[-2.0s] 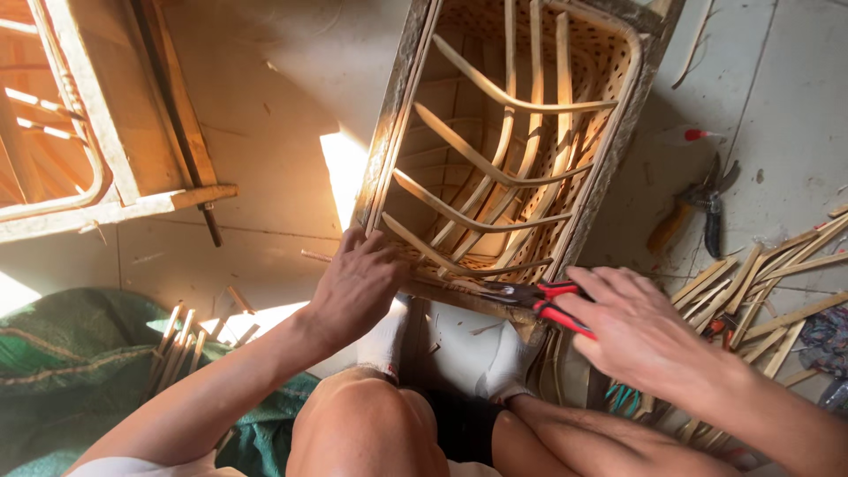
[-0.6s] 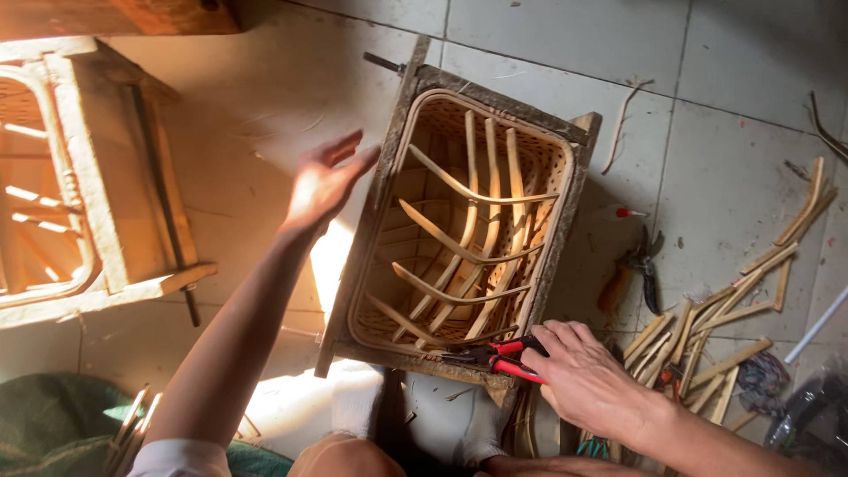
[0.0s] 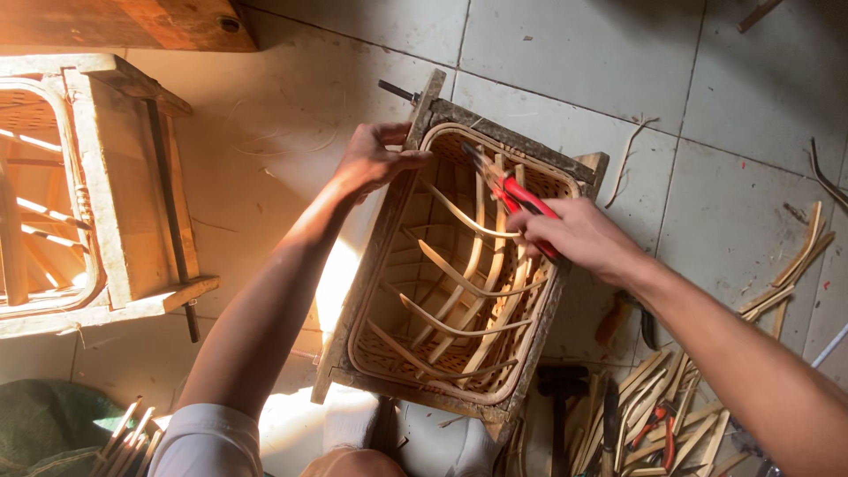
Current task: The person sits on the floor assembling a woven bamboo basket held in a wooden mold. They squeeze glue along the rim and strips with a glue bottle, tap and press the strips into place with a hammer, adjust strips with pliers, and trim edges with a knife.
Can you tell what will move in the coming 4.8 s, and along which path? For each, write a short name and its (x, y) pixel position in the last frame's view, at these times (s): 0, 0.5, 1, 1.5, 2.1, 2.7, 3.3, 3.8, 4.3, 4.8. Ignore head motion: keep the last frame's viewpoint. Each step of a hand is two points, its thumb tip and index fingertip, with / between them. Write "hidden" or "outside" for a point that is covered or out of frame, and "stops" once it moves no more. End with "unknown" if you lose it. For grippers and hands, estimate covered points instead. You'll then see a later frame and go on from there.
red-handled pliers: (507, 189) (479, 171) (477, 154) (606, 234) (573, 245) (557, 320) (539, 309) stops
dark-bladed knife with wooden handle: (610, 431) (610, 431) (610, 431) (610, 431) (610, 431) (610, 431) (618, 437) (616, 454) (649, 373) (643, 232)
left hand: (430, 155)/(421, 125) (423, 154)/(407, 122) (419, 154)/(400, 122) (411, 157)/(393, 113) (392, 252)/(393, 222) (538, 212)/(576, 183) (547, 221)/(550, 185) (517, 229)/(526, 190) (515, 212)/(504, 180) (510, 205)/(491, 178)
right hand: (528, 230)/(513, 227) (493, 208)/(477, 190) (491, 190)/(494, 195) (599, 270)/(579, 248) (595, 265)/(579, 261) (562, 331)/(570, 330) (614, 424)/(619, 417) (605, 439)/(619, 438) (640, 369)/(634, 363) (593, 220)/(599, 222)

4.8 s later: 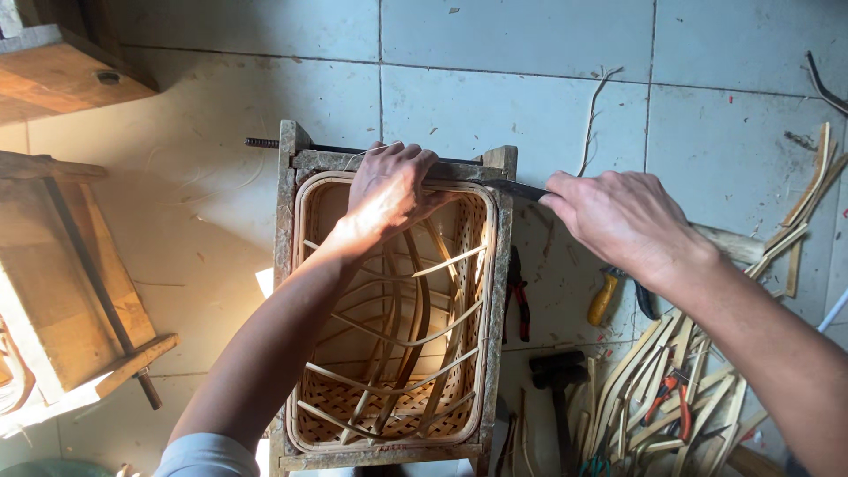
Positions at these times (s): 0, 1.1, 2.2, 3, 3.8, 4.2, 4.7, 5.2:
dark-bladed knife with wooden handle: (603, 212) (601, 130) (633, 340) hidden (643, 410) stops
small glue bottle with red nozzle: (590, 229) (590, 229) (590, 229) (590, 229) (479, 205) (443, 183) (434, 178) (458, 186)
left hand: (453, 198)/(425, 169) (455, 199)/(436, 162) (479, 200)/(484, 164) (321, 261)/(305, 233) (325, 338)/(313, 310) (333, 339)/(322, 315) (331, 337)/(315, 309) (328, 342)/(309, 309)
right hand: (548, 202)/(559, 201) (536, 172)/(566, 162) (626, 334)/(621, 331) (596, 278)/(633, 251) (473, 229)/(478, 189) (439, 209)/(440, 175) (432, 191)/(430, 174) (456, 203)/(459, 182)

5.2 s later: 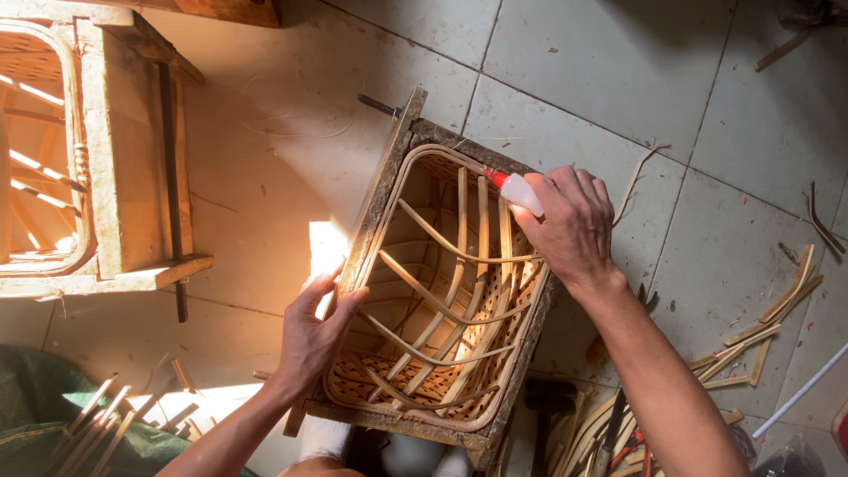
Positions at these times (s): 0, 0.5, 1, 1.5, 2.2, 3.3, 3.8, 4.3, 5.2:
small glue bottle with red nozzle: (518, 191) (542, 202) (568, 213) (589, 224) (587, 229) (541, 296) (530, 331) (526, 353) (537, 360)
left hand: (361, 295)/(348, 262) (359, 296)/(345, 261) (353, 298)/(343, 262) (350, 303)/(339, 268) (343, 305)/(331, 270) (358, 297)/(336, 252) (357, 365)/(344, 329) (348, 437)/(359, 397) (388, 400)/(399, 363)
right hand: (518, 203)/(529, 184) (536, 221)/(550, 191) (560, 229)/(579, 202) (577, 240)/(596, 214) (583, 239)/(599, 219) (555, 295)/(534, 300) (543, 336)/(522, 338) (535, 356)/(516, 353) (546, 362)/(529, 355)

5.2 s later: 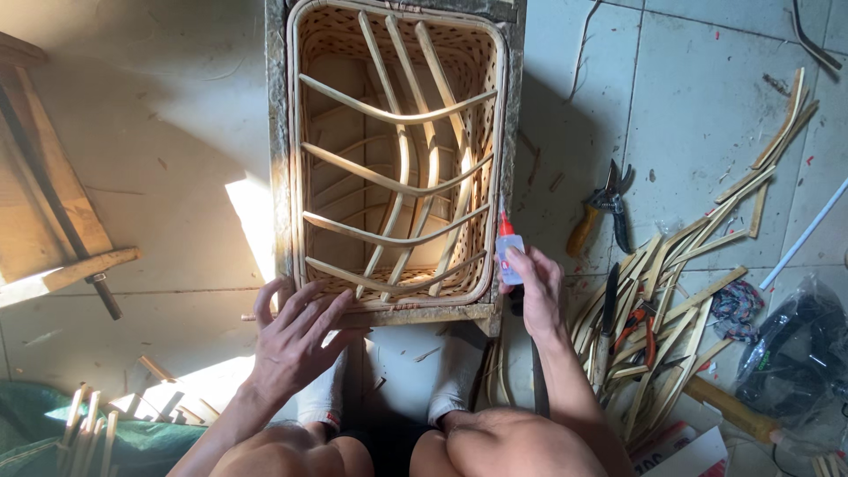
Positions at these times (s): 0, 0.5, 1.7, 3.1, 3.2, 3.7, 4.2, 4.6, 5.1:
small glue bottle with red nozzle: (510, 254) (510, 273) (523, 330) (490, 305) (478, 304) (443, 302) (424, 298) (408, 298) (337, 210)
left hand: (355, 329)/(349, 288) (361, 327)/(349, 285) (327, 311)/(294, 257) (331, 297)/(301, 246) (331, 297)/(299, 245) (326, 304)/(302, 242) (329, 299)/(303, 239) (331, 297)/(306, 236) (314, 280)/(308, 237)
right hand: (513, 251)/(499, 251) (513, 270)/(499, 270) (515, 345)/(528, 315) (493, 319)/(491, 288) (481, 319)/(479, 285) (449, 315)/(445, 283) (427, 312)/(422, 279) (414, 311)/(409, 280) (356, 196)/(328, 185)

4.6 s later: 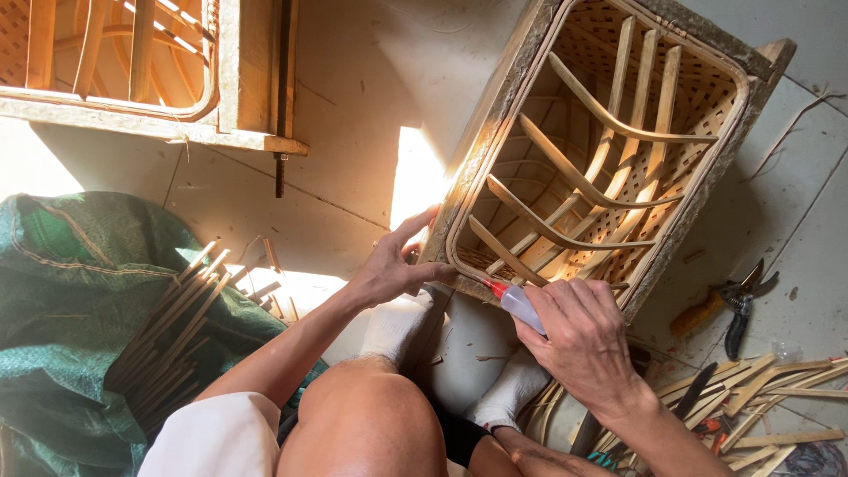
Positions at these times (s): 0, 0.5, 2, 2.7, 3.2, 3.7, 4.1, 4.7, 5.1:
small glue bottle with red nozzle: (519, 306) (510, 198) (547, 97) (554, 55) (579, 5) outside outside outside (669, 9)
left hand: (449, 272)/(441, 206) (441, 249)/(445, 209) (435, 250)/(440, 209) (435, 249)/(439, 210) (435, 250)/(436, 212) stops
right hand: (518, 321)/(530, 291) (534, 192)/(516, 172) (565, 77)/(551, 73) (573, 33)/(566, 26) outside outside outside outside (673, 24)/outside

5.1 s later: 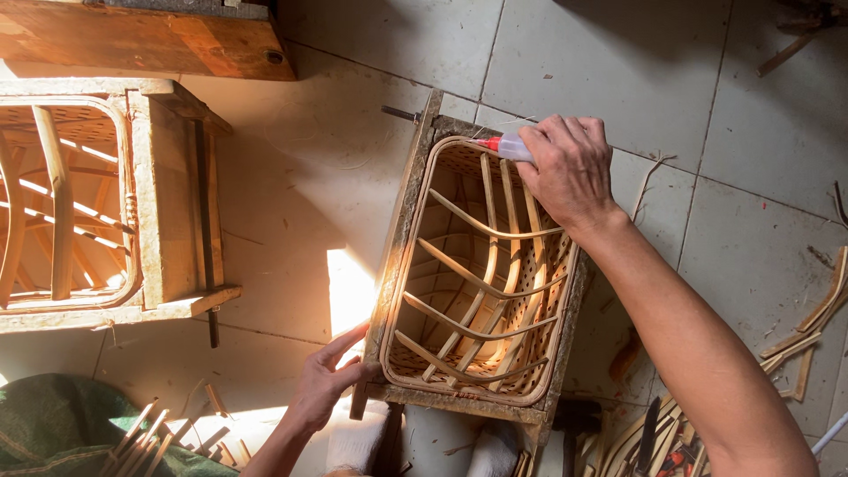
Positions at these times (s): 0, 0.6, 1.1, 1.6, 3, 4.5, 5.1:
small glue bottle with red nozzle: (513, 147) (530, 161) (558, 176) (586, 185) (616, 233) (591, 293) (577, 347)
left hand: (374, 367)/(372, 326) (374, 368)/(370, 328) (370, 371)/(365, 329) (364, 372)/(358, 333) (370, 389)/(351, 341) (380, 398)/(358, 347) (383, 398)/(361, 348)
right hand: (519, 155)/(522, 135) (534, 167)/(540, 154) (559, 185)/(567, 169) (583, 195)/(597, 174) (605, 238)/(608, 232) (596, 288)/(577, 289) (585, 346)/(565, 342)

